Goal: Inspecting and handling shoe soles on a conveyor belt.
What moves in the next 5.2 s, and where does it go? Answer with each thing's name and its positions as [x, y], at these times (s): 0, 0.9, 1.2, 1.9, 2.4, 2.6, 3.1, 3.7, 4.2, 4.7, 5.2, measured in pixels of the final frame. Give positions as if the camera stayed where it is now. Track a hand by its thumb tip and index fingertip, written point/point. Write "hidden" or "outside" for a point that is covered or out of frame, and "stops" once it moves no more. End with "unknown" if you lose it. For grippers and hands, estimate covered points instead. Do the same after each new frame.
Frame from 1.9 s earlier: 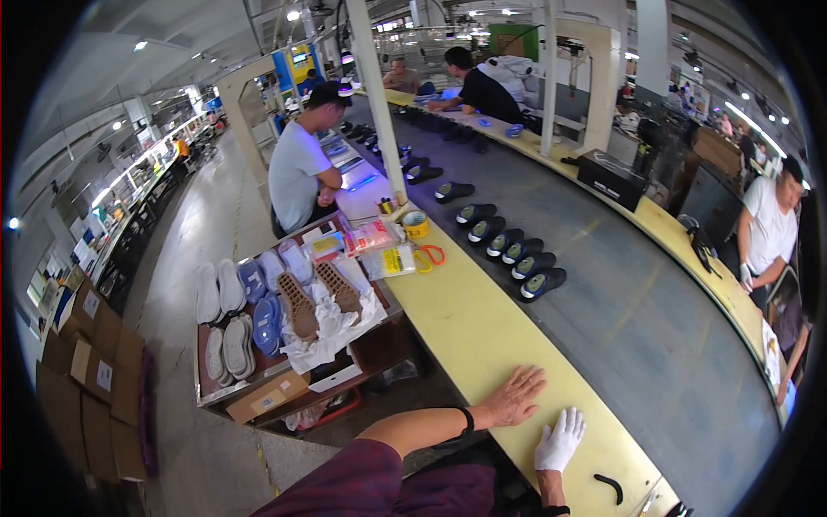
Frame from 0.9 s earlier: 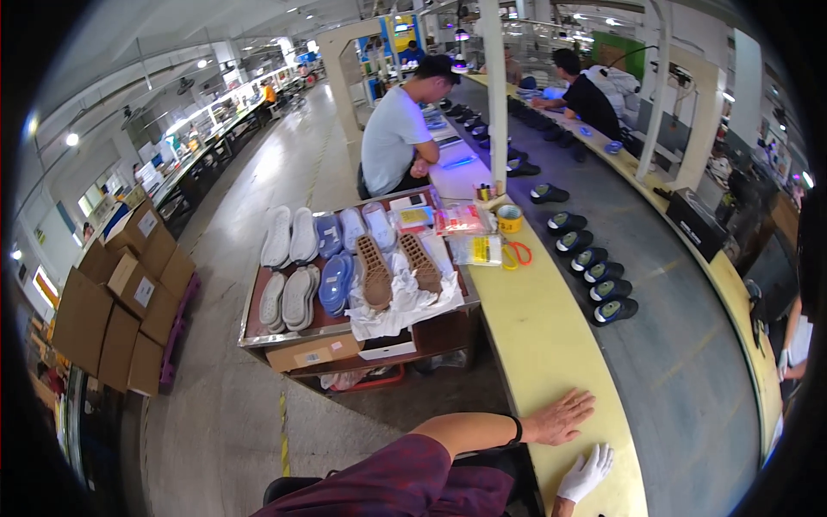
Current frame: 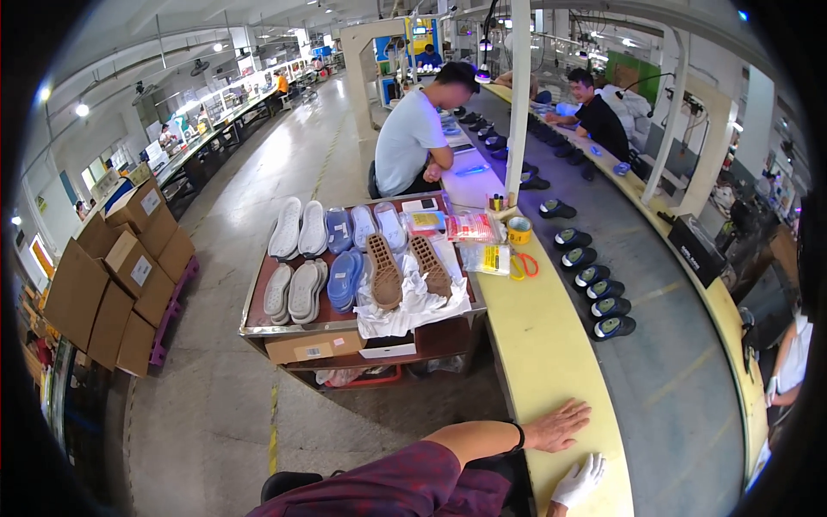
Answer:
right hand: [576, 467]/[591, 457] [579, 466]/[591, 457] [575, 471]/[588, 461] [575, 476]/[588, 466] [573, 476]/[586, 466] [574, 472]/[587, 462] [591, 451]/[605, 439] [605, 441]/[617, 433] stops

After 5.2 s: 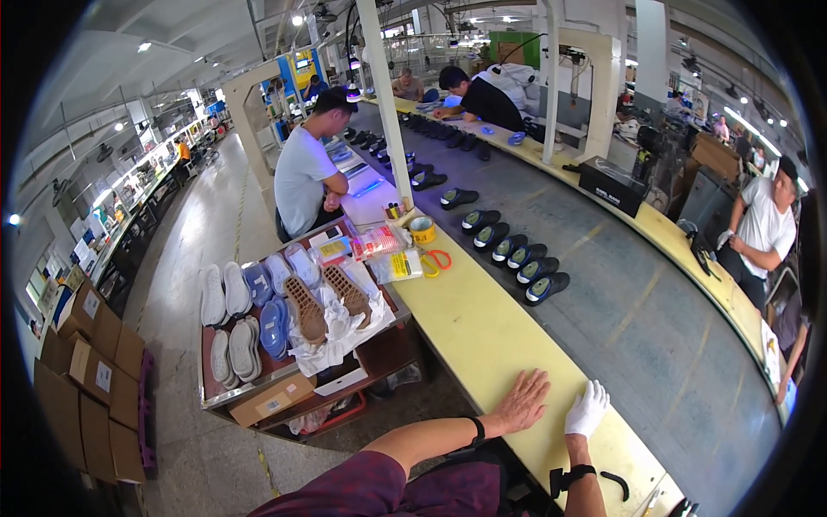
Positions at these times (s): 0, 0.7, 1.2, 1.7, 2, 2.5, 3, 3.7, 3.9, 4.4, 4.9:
right hand: [579, 398]/[589, 383] [577, 398]/[588, 384] [578, 397]/[589, 383] [578, 400]/[586, 386] [568, 395]/[582, 382] [566, 393]/[580, 380] [566, 393]/[579, 381] [566, 394]/[581, 381] [565, 395]/[579, 381] [550, 397]/[563, 385] [544, 399]/[557, 388]

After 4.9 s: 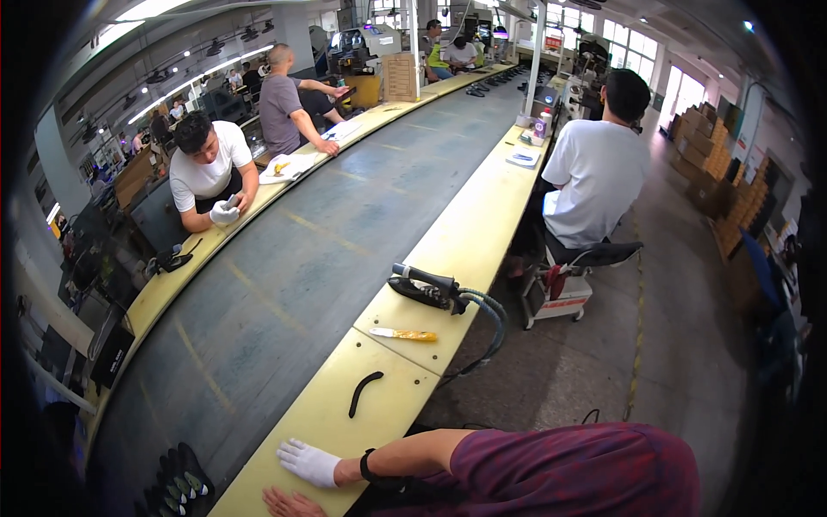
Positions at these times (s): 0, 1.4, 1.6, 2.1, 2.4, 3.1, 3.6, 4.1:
right hand: [297, 473]/[284, 460] [307, 480]/[293, 467] [309, 482]/[295, 470] [321, 486]/[306, 476] [319, 487]/[306, 476] [318, 489]/[304, 479] [319, 488]/[302, 478] [333, 483]/[316, 474]

